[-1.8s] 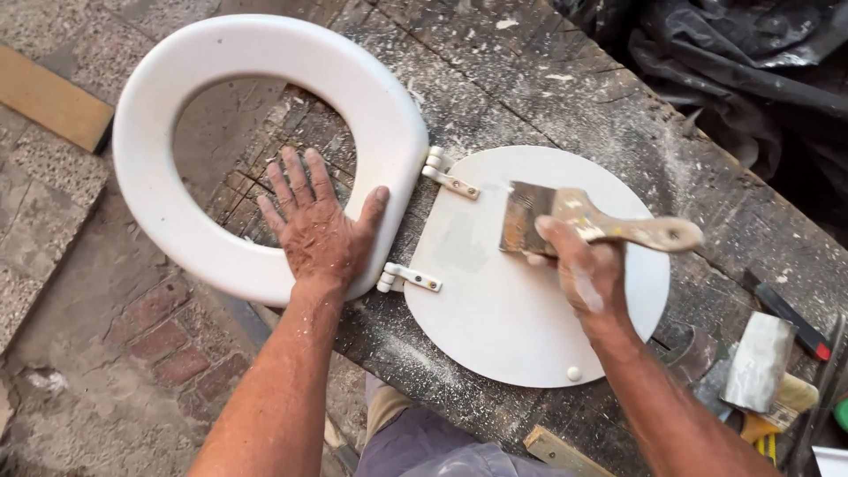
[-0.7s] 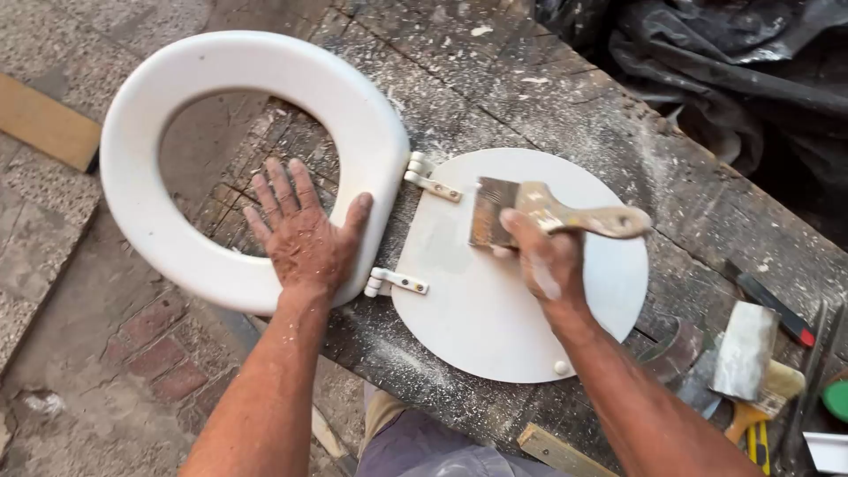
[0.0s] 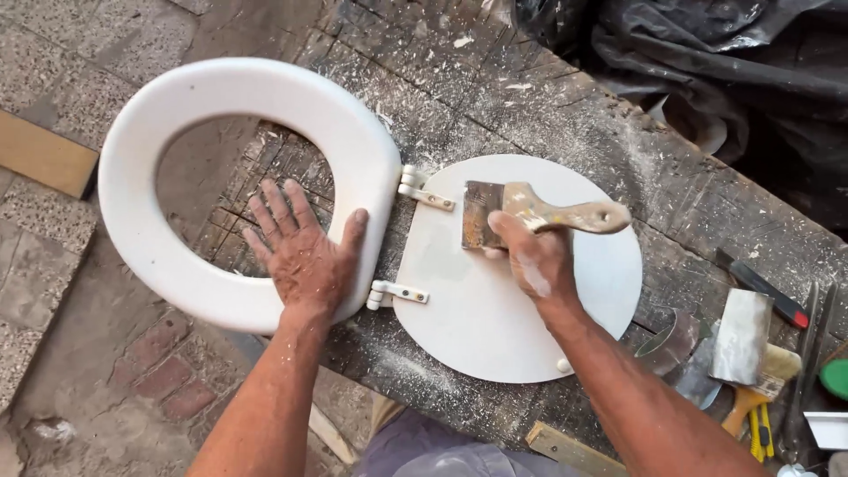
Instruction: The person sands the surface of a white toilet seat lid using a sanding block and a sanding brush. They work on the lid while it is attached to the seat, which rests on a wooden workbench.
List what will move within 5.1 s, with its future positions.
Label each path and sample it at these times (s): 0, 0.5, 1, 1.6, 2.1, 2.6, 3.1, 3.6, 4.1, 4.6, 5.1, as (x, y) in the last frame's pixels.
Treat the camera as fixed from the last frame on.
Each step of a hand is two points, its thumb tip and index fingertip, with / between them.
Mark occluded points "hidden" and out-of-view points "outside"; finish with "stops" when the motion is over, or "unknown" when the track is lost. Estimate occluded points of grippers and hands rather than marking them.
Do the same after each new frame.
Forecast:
wide metal scraper with wooden handle: (534, 215) (554, 226) (533, 201) (551, 197) (526, 178) (570, 170) (559, 165) (514, 161) (518, 157) (536, 151) (515, 162)
right hand: (485, 217)/(504, 204) (498, 222)/(515, 219) (493, 215)/(510, 207) (498, 204)/(513, 200) (489, 192)/(502, 185) (519, 187)/(540, 166) (515, 188)/(528, 166) (485, 197)/(494, 170) (492, 184)/(499, 156) (506, 186)/(510, 156) (480, 194)/(492, 166)

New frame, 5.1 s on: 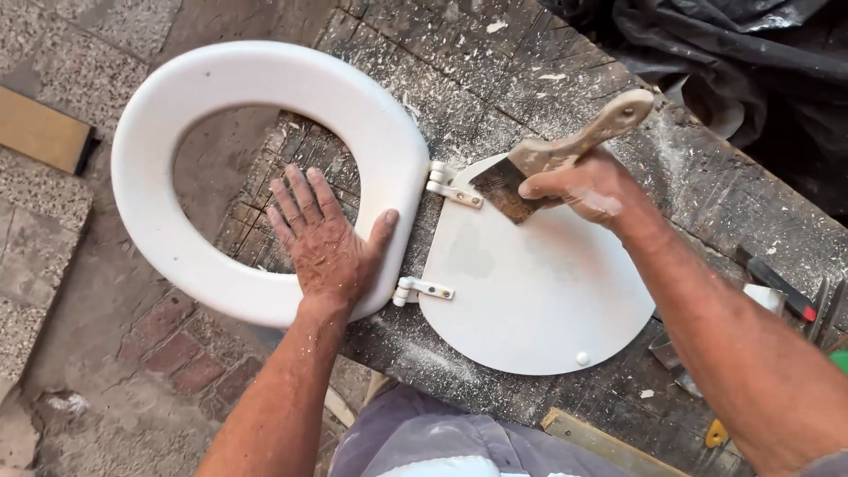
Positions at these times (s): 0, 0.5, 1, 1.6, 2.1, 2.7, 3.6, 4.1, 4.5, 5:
wide metal scraper with wooden handle: (549, 159) (599, 142) (570, 167) (575, 175) (564, 198) (552, 212) (554, 243) (564, 246) (538, 233) (546, 240)
right hand: (512, 193)/(522, 161) (562, 180)/(570, 147) (542, 195)/(550, 165) (533, 202)/(542, 172) (522, 223)/(534, 194) (515, 237)/(528, 205) (509, 246)/(530, 231) (507, 245)/(533, 225) (481, 227)/(513, 217) (480, 224)/(505, 207)

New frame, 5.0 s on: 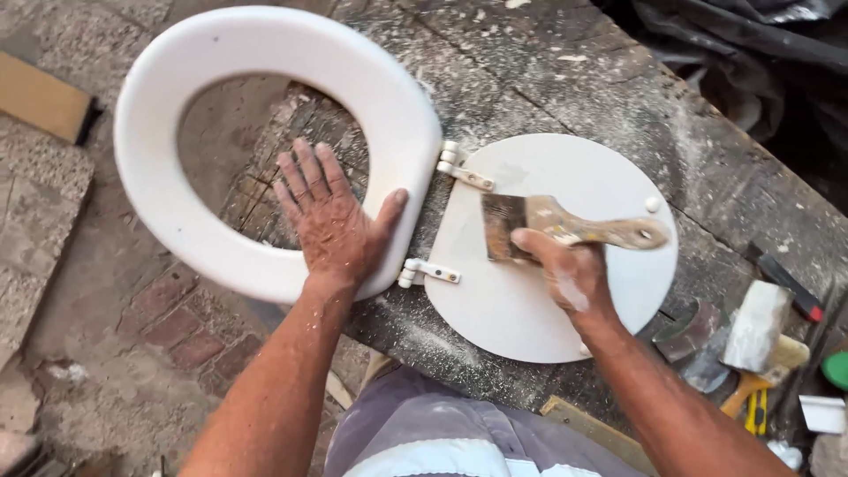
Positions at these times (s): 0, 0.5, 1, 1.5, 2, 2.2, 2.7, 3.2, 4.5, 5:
wide metal scraper with wooden handle: (560, 225) (522, 210) (514, 210) (522, 212) (499, 221) (491, 231) (499, 225) (499, 228) (534, 231) (549, 237)
right hand: (494, 205)/(518, 190) (469, 222)/(487, 198) (479, 225)/(494, 202) (482, 246)/(489, 216) (481, 258)/(481, 231) (462, 262)/(471, 239) (482, 267)/(484, 244) (474, 265)/(477, 245) (514, 259)/(505, 228) (517, 266)/(516, 232)

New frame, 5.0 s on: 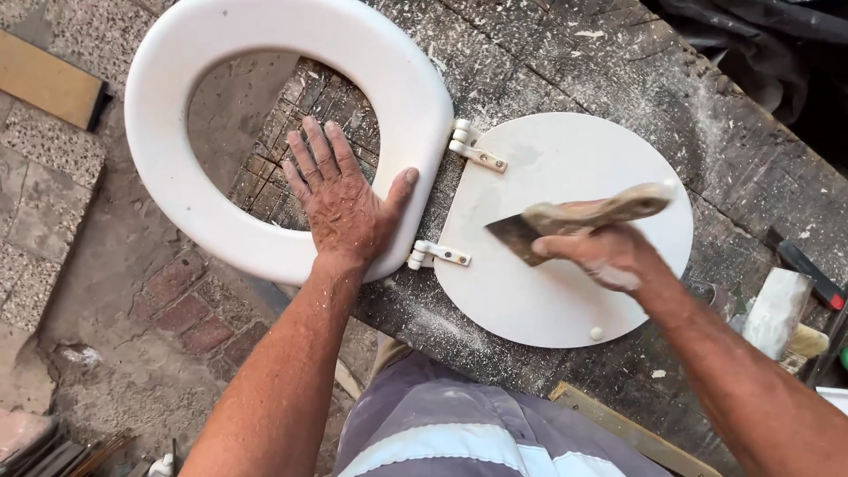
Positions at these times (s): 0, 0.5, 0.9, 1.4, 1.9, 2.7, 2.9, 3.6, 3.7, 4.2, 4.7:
wide metal scraper with wooden handle: (563, 220) (535, 231) (529, 200) (498, 206) (512, 188) (536, 188) (525, 200) (573, 240) (553, 255) (573, 284) (601, 273)
right hand: (530, 249)/(529, 215) (514, 252)/(508, 231) (503, 231)/(498, 219) (488, 236)/(470, 205) (493, 220)/(486, 195) (506, 223)/(493, 189) (504, 230)/(493, 210) (525, 253)/(518, 233) (518, 260)/(517, 247) (530, 285)/(528, 273) (564, 300)/(555, 277)

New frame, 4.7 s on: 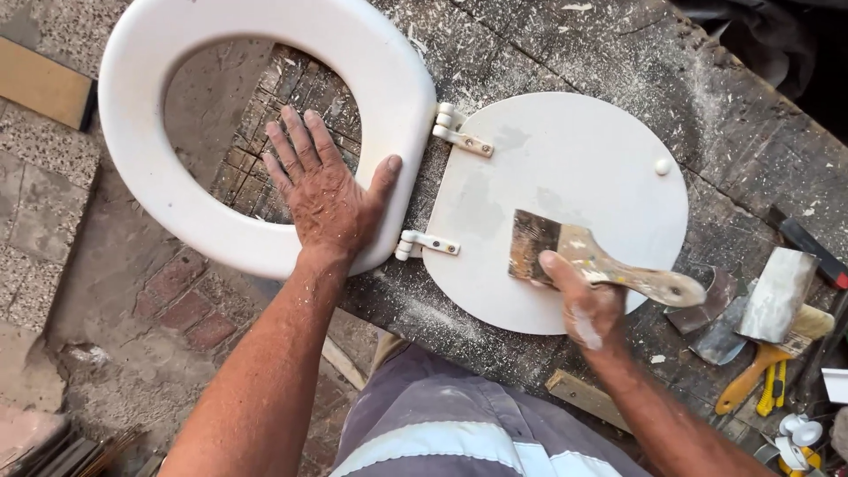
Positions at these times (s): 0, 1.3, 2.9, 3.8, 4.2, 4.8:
wide metal scraper with wooden handle: (591, 261) (562, 263) (580, 267) (565, 315) (563, 313) (558, 286)
left hand: (394, 161)/(307, 114) (393, 160)/(308, 113) (399, 162)/(311, 111) (386, 173)/(311, 113) (351, 149)/(329, 94) (355, 157)/(348, 98)
right hand: (554, 290)/(544, 267) (521, 261)/(528, 262) (537, 277)/(550, 259) (535, 294)/(568, 270) (538, 291)/(568, 271) (527, 259)/(564, 240)

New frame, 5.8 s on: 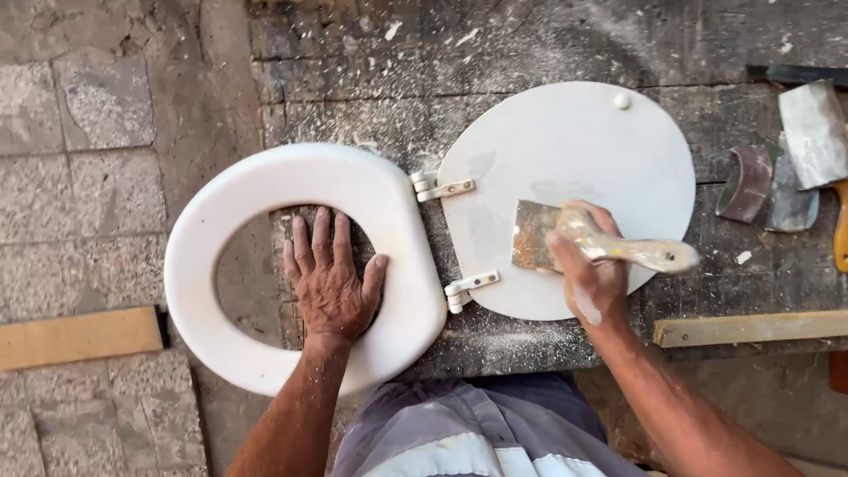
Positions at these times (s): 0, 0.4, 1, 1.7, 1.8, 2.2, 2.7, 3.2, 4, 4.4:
wide metal scraper with wooden handle: (588, 240) (585, 221) (569, 200) (557, 187) (574, 201) (576, 204) (554, 175) (563, 180) (565, 170) (578, 166)
right hand: (541, 230)/(559, 196) (538, 219)/(560, 183) (530, 200)/(549, 164) (517, 184)/(538, 151) (532, 194)/(553, 163) (525, 198)/(544, 164) (513, 180)/(530, 145) (522, 180)/(546, 147) (522, 167)/(546, 134) (529, 168)/(549, 133)

